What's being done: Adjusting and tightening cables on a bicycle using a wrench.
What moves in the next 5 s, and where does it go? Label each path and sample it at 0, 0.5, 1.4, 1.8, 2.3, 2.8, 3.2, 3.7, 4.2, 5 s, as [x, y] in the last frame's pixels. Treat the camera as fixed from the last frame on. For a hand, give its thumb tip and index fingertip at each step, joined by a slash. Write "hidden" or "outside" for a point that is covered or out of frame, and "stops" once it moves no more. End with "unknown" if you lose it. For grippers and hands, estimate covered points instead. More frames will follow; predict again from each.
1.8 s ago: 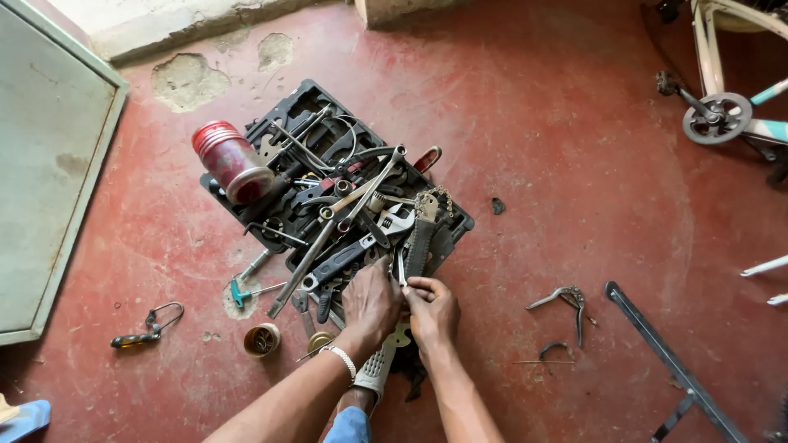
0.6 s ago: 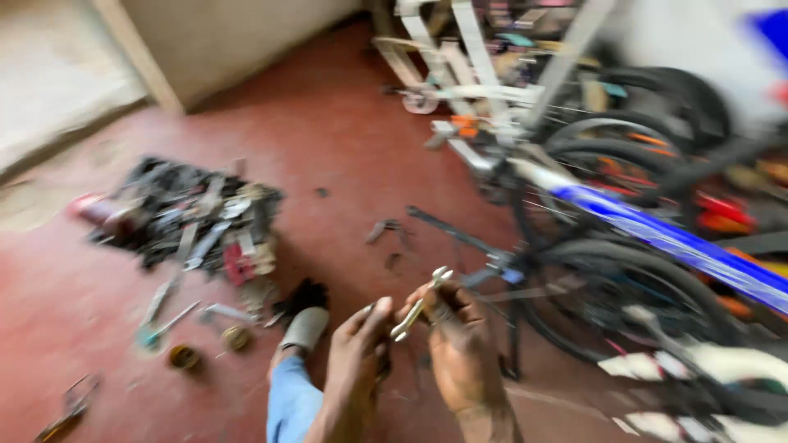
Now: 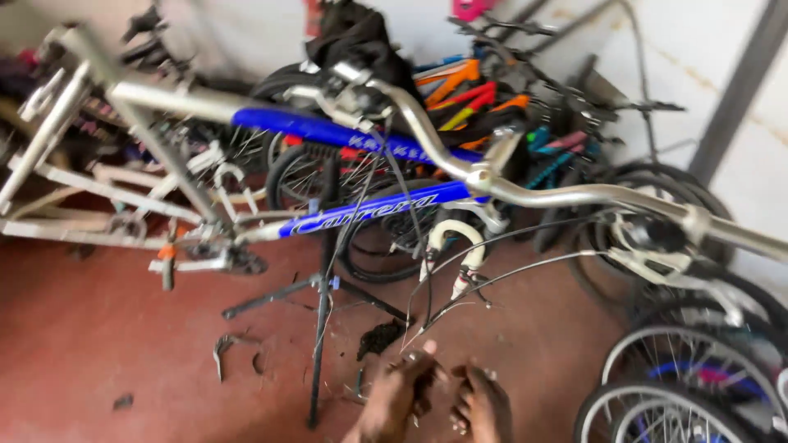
small silver open-ended wrench: [435, 308] [523, 347] [596, 422] [603, 426] [645, 439] [648, 438] [638, 432] [632, 424] [618, 418] [629, 423]
thin metal hex key: [375, 334] [450, 386] hidden hidden hidden [562, 441] [548, 434] [547, 433] stops
black brake cable with silver curved guide: [400, 330] [400, 330] [476, 334] [495, 322] [519, 322] [518, 314] [514, 313] [512, 309] [506, 309] [514, 314]
left hand: [426, 344]/[439, 378] [464, 346]/[465, 346] [557, 388]/[550, 393] [583, 405]/[567, 405] [619, 403]/[603, 420] [614, 412]/[599, 418] [590, 387]/[590, 418] [597, 387]/[587, 411] [598, 397]/[587, 417] [596, 397]/[583, 411]
right hand: [477, 364]/[458, 376] [502, 338]/[496, 334] [572, 402]/[571, 397] [584, 411]/[581, 407] [619, 409]/[614, 414] [622, 416]/[619, 414] [608, 410]/[604, 418] [609, 407]/[605, 413] [594, 407]/[594, 409] [604, 402]/[606, 420]

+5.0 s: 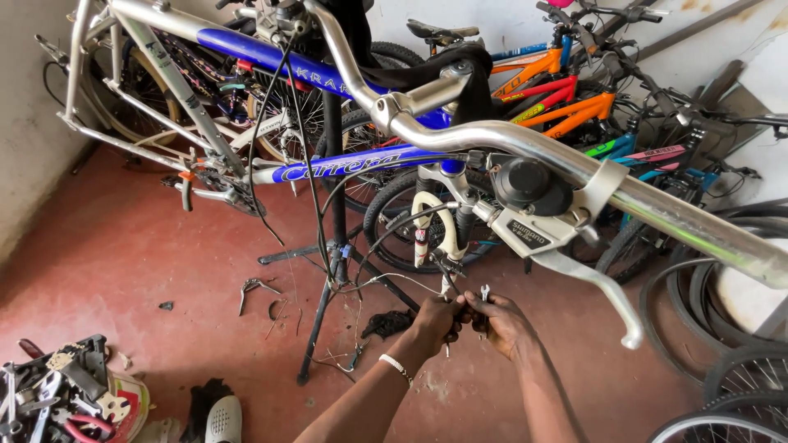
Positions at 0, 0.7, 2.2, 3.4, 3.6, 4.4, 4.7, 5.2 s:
small silver open-ended wrench: [484, 295] [477, 297] [485, 300] [462, 378] [471, 354] [422, 328] [449, 310] [422, 353]
thin metal hex key: [447, 343] [440, 343] [444, 338] [392, 374] [389, 373] [392, 358] [387, 302] [344, 364]
black brake cable with silver curved guide: [380, 278] [374, 284] [372, 282] [346, 292] stops
left hand: [462, 295]/[461, 310] [452, 307]/[449, 312] [447, 302]/[450, 305] [408, 329]/[417, 342] [405, 333]/[415, 339] [401, 323]/[412, 322] [403, 301]/[410, 308] [367, 361]/[375, 365]
right hand: [463, 293]/[473, 304] [463, 300]/[460, 299] [470, 296]/[469, 293] [466, 346]/[456, 349] [456, 342]/[454, 352] [423, 330]/[428, 334] [445, 306]/[441, 321] [408, 357]/[406, 334]

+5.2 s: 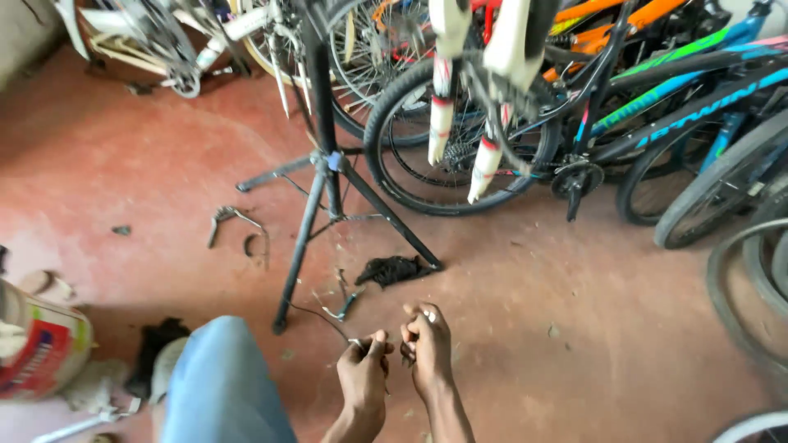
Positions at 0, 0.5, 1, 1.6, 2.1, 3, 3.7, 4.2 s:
small silver open-ended wrench: [427, 319] [403, 307] [426, 272] [428, 306] [439, 299] [462, 299] [463, 287] [465, 288]
thin metal hex key: [358, 345] [331, 294] [361, 300] [357, 278] [356, 273] [397, 283] stops
black brake cable with silver curved guide: [332, 322] [379, 275] [364, 273] [385, 268] [386, 260] [412, 254] stops
left hand: [378, 337]/[386, 340] [352, 296]/[350, 274] [376, 291]/[381, 299] [369, 264]/[378, 263] [364, 261]/[370, 256] [389, 251]/[394, 250] stops
right hand: [416, 324]/[409, 306] [390, 309]/[389, 290] [406, 267]/[403, 245] [409, 276]/[406, 273] [432, 295]/[420, 275] [460, 259]/[444, 261] [454, 264]/[446, 255] [452, 267]/[445, 258]

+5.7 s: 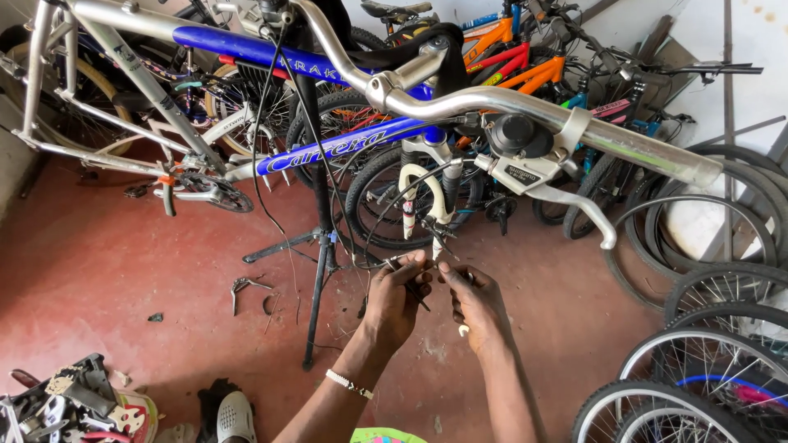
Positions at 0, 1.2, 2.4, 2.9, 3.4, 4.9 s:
small silver open-ended wrench: [465, 302] [463, 283] [460, 285] [441, 295] [459, 273] [488, 240]
thin metal hex key: [412, 293] [391, 323] [417, 310] [338, 277] [386, 313] [457, 272]
black brake cable with silver curved guide: [425, 263] [405, 263] [403, 270] [378, 277] [397, 260] [395, 234]
left hand: [420, 251]/[421, 256] [390, 266]/[401, 281] [419, 270]/[422, 278] [356, 264]/[370, 278] [408, 307]/[418, 317] [437, 227]/[439, 241]
right hand: [440, 267]/[442, 281] [434, 272]/[430, 270] [434, 281]/[431, 272] [424, 295]/[422, 296] [444, 271]/[445, 272] [472, 240]/[469, 237]

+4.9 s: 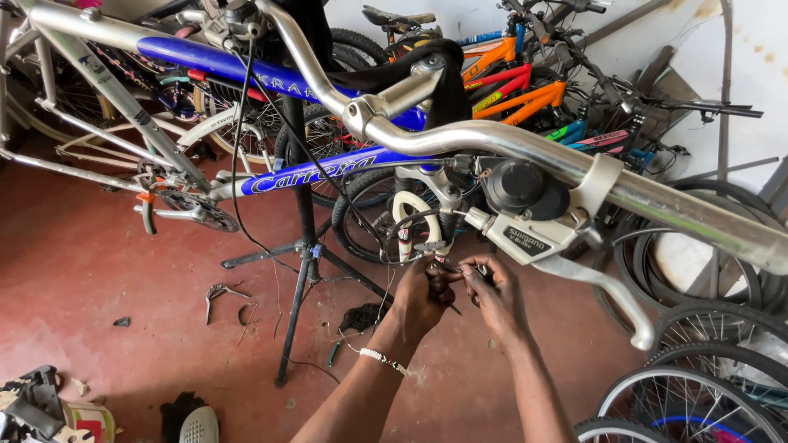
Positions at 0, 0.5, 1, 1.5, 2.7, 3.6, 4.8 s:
small silver open-ended wrench: [483, 272] [476, 279] [482, 280] [483, 279] [496, 263] [480, 353] [501, 313]
thin metal hex key: [448, 303] [450, 305] [426, 272] [434, 265] [450, 273] stops
short brake cable with metal brake arm: [433, 250] [433, 249] [439, 241] [436, 244] [443, 223] stops
left hand: [429, 253]/[431, 268] [429, 255]/[432, 271] [456, 274]/[449, 254] [456, 269]/[461, 268] [463, 258]/[469, 254] [460, 256]/[463, 250] [457, 253]/[464, 247]
right hand: [465, 271]/[462, 267] [457, 276]/[459, 272] [466, 277]/[468, 270] [466, 279]/[468, 270] [476, 265]/[476, 257] [487, 342]/[475, 325] [516, 287]/[509, 268]

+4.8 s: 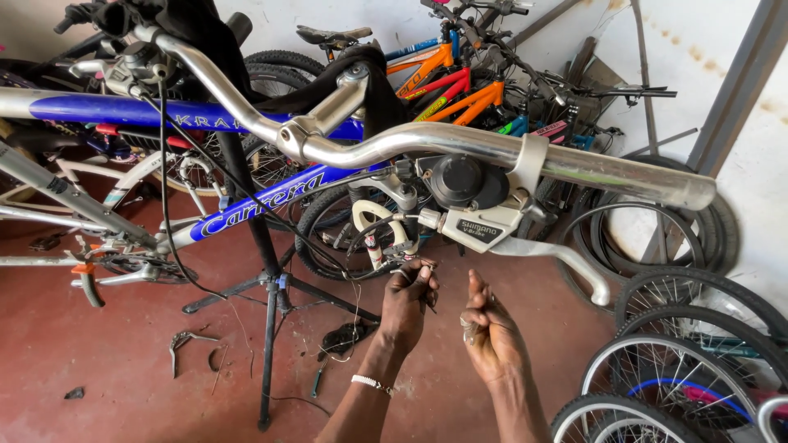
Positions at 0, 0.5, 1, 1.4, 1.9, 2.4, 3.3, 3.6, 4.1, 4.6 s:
small silver open-ended wrench: [475, 322] [461, 300] [469, 286] [449, 286] hidden hidden [449, 313] [449, 305] [439, 300] [411, 336]
left hand: [425, 270]/[431, 264] [424, 277]/[428, 264] [425, 273]/[431, 267] [430, 271]/[434, 266] [428, 276]/[438, 271] [412, 280]/[428, 269] [409, 274]/[424, 269] stops
right hand: [485, 295]/[476, 277] [453, 281]/[452, 259] [450, 285]/[441, 273] [437, 282]/[435, 277] [440, 288]/[431, 265] [430, 309]/[417, 290] [432, 297]/[441, 285] [431, 287]/[435, 278] [425, 283]/[424, 282] [441, 273]/[427, 281]

